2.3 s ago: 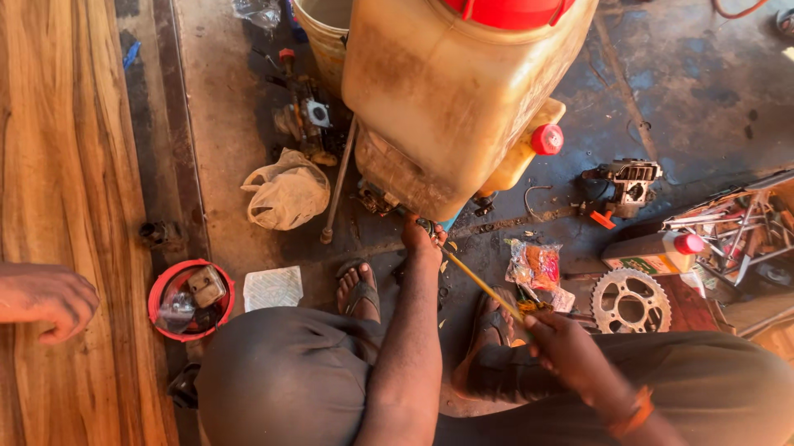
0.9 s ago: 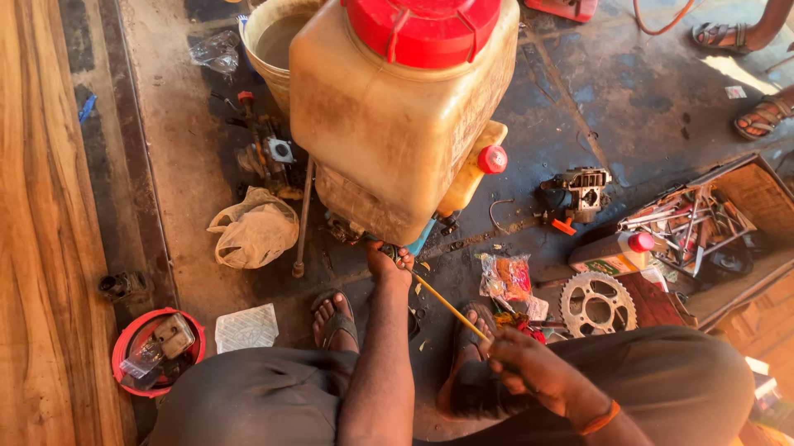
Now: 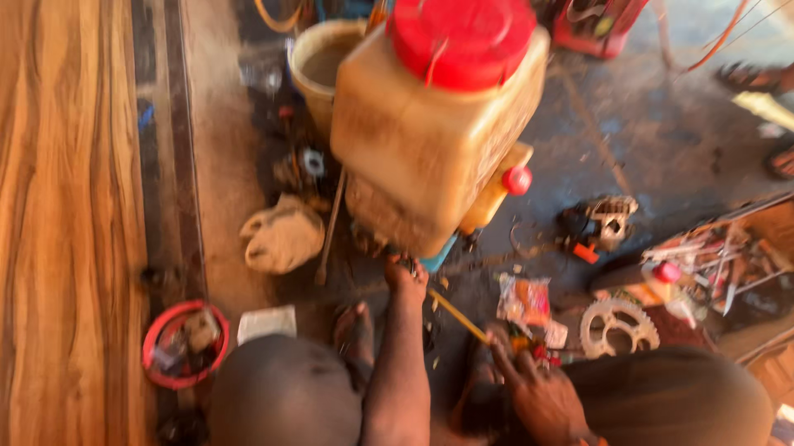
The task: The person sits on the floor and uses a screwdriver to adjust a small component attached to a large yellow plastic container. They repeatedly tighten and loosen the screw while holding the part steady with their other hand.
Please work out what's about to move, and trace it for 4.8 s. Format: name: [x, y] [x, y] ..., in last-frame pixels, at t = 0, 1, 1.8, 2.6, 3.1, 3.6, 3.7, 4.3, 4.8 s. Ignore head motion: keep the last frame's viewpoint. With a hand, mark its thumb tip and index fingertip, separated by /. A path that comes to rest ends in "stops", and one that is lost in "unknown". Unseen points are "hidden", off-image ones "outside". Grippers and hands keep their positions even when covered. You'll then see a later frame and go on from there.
right hand: [516, 380]/[498, 337] [508, 371]/[508, 351] [503, 372]/[504, 352] [503, 375]/[503, 356] [502, 383]/[497, 351] [514, 376]/[508, 346] [510, 355]/[507, 353] [512, 358]/[517, 358] [519, 351]/[515, 356]

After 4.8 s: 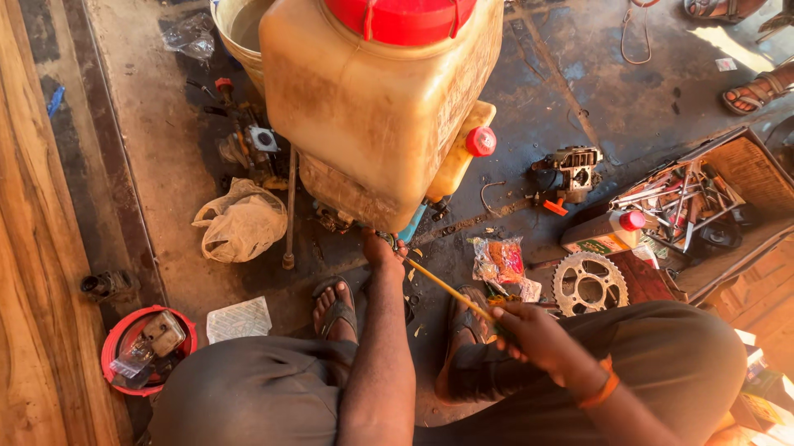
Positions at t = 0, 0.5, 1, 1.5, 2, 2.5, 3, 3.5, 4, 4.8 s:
long yellow screwdriver with green handle: [464, 300] [468, 309] [462, 308] [468, 291] [467, 305] [466, 308] [467, 293] [469, 300] [464, 302] [451, 310]
left hand: [368, 224]/[386, 226] [367, 222]/[385, 223] [368, 218]/[385, 224] [366, 220]/[382, 222] [363, 219]/[379, 221] [361, 217]/[379, 217] [365, 217]/[381, 217] [365, 219]/[387, 219] [365, 222]/[387, 224] [354, 219]/[370, 222]
right hand: [498, 312]/[494, 317] [490, 328]/[486, 330] [490, 328]/[492, 316] [500, 324]/[501, 308] [490, 310]/[480, 322] [484, 328]/[482, 332] [500, 320]/[504, 309] [500, 314]/[498, 316] [492, 331]/[495, 315] [471, 335]/[465, 327]

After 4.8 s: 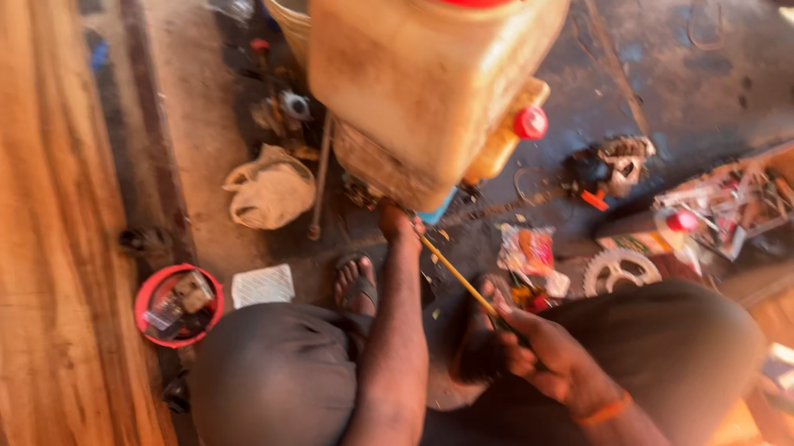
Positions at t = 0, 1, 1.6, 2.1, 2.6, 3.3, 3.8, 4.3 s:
right hand: [498, 323]/[491, 314] [489, 314]/[485, 314] [492, 335]/[493, 314] [492, 332]/[492, 314] [503, 348]/[492, 307] [504, 324]/[497, 306] [501, 327]/[500, 308] [495, 327]/[494, 307]

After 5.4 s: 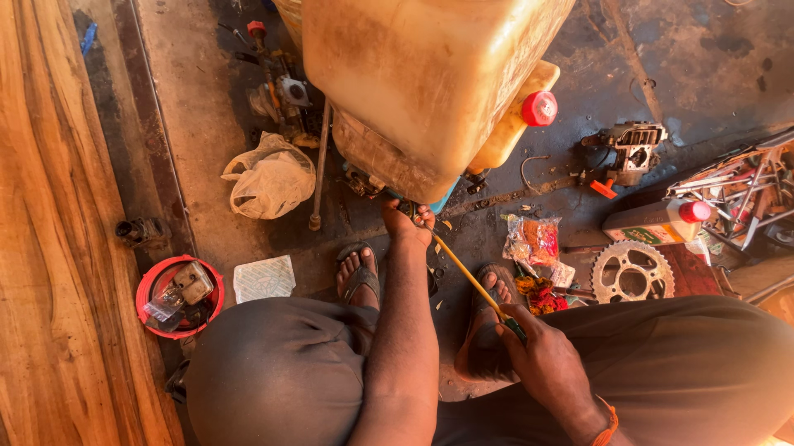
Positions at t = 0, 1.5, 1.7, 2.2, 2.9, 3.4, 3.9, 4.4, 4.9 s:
long yellow screwdriver with green handle: [481, 289] [480, 284] [480, 283] [479, 283] [488, 276] [475, 278] [525, 267] [502, 235] [512, 236]
small metal carburetor: [409, 209] [412, 210] [412, 210] [411, 210] [416, 211] [407, 208] [413, 219] [429, 220] [439, 216]
left hand: [395, 194]/[414, 186] [395, 190]/[408, 190] [396, 193]/[407, 194] [394, 192]/[412, 192] [403, 191]/[415, 191] [391, 184]/[400, 193] [401, 198]/[417, 196] [429, 200]/[444, 202] [445, 224]/[452, 235]
right hand: [500, 328]/[504, 310] [503, 315]/[506, 299] [504, 314]/[506, 299] [501, 316]/[498, 311] [537, 341]/[505, 283] [495, 306]/[492, 285] [547, 286]/[536, 294] [500, 255]/[519, 244] [432, 212]/[440, 200]

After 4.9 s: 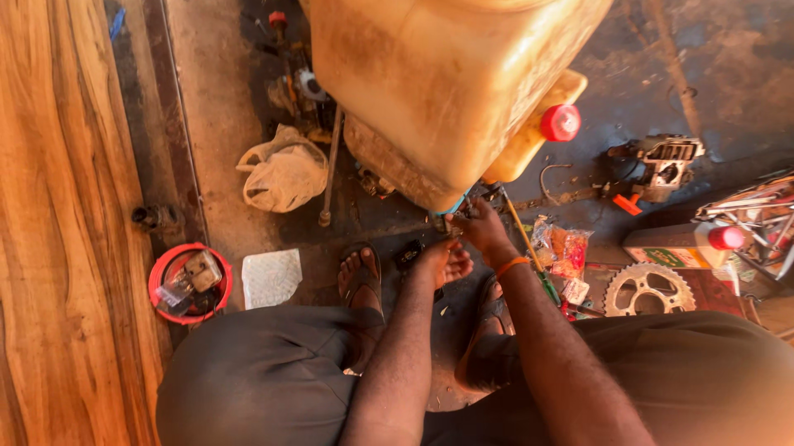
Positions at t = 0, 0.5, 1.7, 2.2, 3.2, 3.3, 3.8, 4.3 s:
small metal carburetor: [454, 219] [462, 219] [451, 228] [478, 210] [485, 214] [481, 214] [454, 225] [460, 225]
black plastic air filter housing: [411, 258] [411, 258] [411, 258] [411, 258] [411, 258] [411, 258] [411, 258] [415, 275]
left hand: [459, 228]/[466, 239] [450, 207]/[449, 207] [432, 203]/[455, 213] [460, 194]/[462, 194] [465, 189]/[470, 191] [470, 192]/[471, 194] [453, 204]/[461, 208] [459, 208]/[463, 203]
right hand: [446, 215]/[456, 203] [457, 221]/[473, 187] [458, 230]/[475, 204] [478, 214]/[483, 193] [475, 215]/[489, 198] [472, 215]/[485, 196] [452, 276]/[460, 275] [427, 266]/[423, 261]

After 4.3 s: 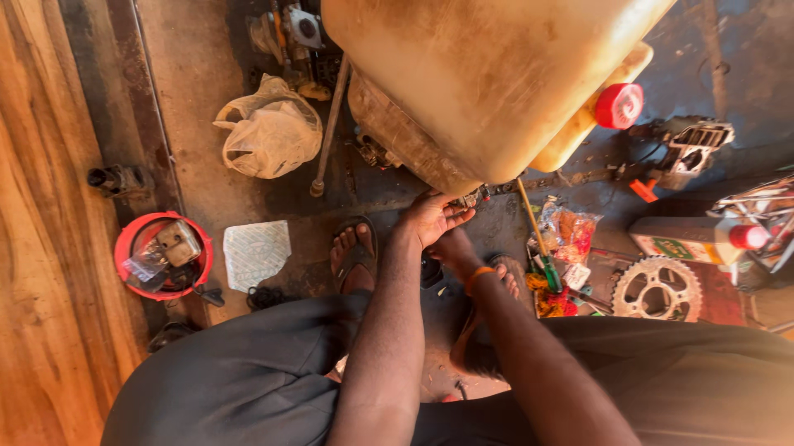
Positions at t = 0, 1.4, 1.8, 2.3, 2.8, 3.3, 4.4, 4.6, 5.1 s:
black plastic air filter housing: [431, 269] [478, 214] [476, 217] [472, 217] [492, 213] [514, 198] [550, 183] [532, 186] hidden
left hand: [467, 181]/[472, 174] [482, 181]/[479, 179] [481, 183]/[477, 181] [461, 167]/[473, 172] [480, 169]/[466, 161] [460, 169]/[465, 165] [453, 174]/[463, 168] [458, 174]/[465, 166] [461, 168]/[467, 157]
right hand: [424, 239]/[419, 233] [509, 173]/[494, 172] [506, 176]/[495, 175] [489, 179]/[494, 162] [483, 193]/[485, 188] [469, 193]/[481, 176] [466, 196]/[488, 177] [470, 192]/[491, 176] [512, 207]/[531, 206]

